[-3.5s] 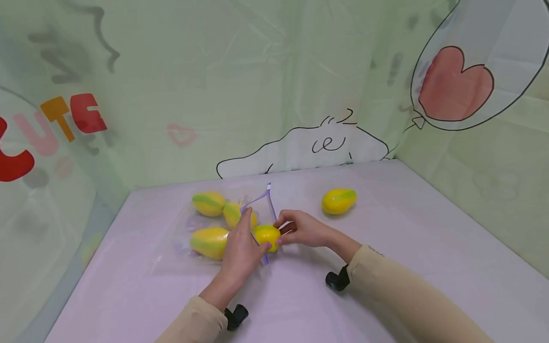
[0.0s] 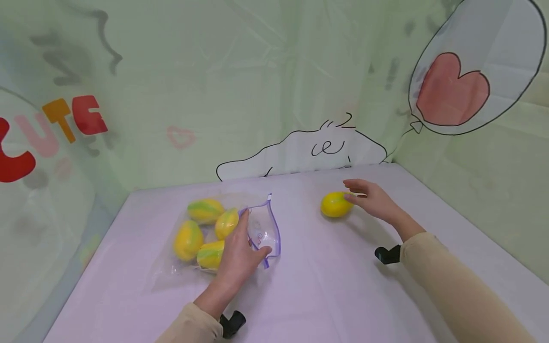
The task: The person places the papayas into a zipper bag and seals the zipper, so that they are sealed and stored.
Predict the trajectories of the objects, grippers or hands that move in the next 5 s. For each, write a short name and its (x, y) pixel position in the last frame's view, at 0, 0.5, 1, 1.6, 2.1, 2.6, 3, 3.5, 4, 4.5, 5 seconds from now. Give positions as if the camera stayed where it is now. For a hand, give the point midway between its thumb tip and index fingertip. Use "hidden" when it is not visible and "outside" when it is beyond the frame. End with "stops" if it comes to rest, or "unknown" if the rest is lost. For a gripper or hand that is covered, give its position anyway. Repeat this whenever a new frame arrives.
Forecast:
yellow-green papaya: (337, 205) (337, 204) (337, 204) (336, 205) (321, 203) (292, 217) (276, 225) (270, 232) (268, 231) (263, 233) (263, 235)
right hand: (354, 189) (358, 189) (361, 196) (360, 197) (345, 196) (316, 208) (300, 215) (289, 220) (281, 218) (281, 225) (277, 232)

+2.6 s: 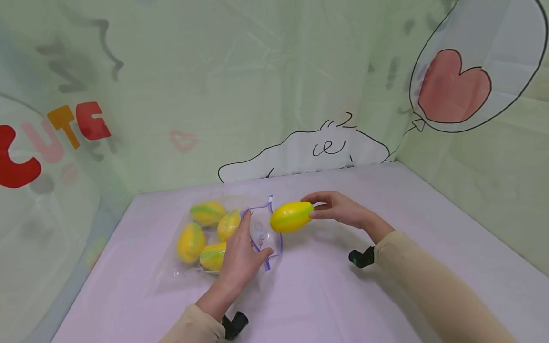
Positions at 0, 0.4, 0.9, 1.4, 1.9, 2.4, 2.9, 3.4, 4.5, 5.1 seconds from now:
yellow-green papaya: (292, 217) (276, 226) (270, 233) (268, 232) (263, 234) (263, 236) (254, 233) (250, 235) stops
left hand: (274, 229) (274, 230) (277, 230) (277, 231) (279, 231) (283, 232) (283, 233) (282, 235) (286, 238) (298, 267)
right hand: (317, 208) (301, 216) (290, 221) (282, 218) (282, 226) (278, 233) (279, 232) (294, 222) (288, 202) (288, 197)

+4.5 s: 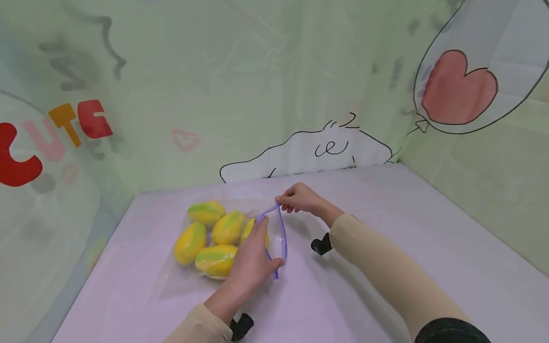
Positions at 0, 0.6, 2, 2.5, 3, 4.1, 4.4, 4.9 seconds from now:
clear zipper bag with purple seal: (223, 246) (225, 248) (237, 248) (238, 248) (239, 243) (238, 239) (242, 242) (243, 243)
yellow-green papaya: (217, 261) (217, 261) (217, 261) (217, 261) (237, 260) (234, 264) (237, 267) (238, 268)
yellow-green papaya: (252, 233) (252, 233) (252, 233) (252, 233) (256, 238) (255, 236) (259, 239) (261, 240)
yellow-green papaya: (228, 229) (228, 229) (228, 229) (228, 229) hidden (234, 238) (238, 241) (241, 239)
left hand: (288, 239) (300, 268) (290, 195) (291, 195) (282, 189) (264, 181) (268, 183) (279, 188)

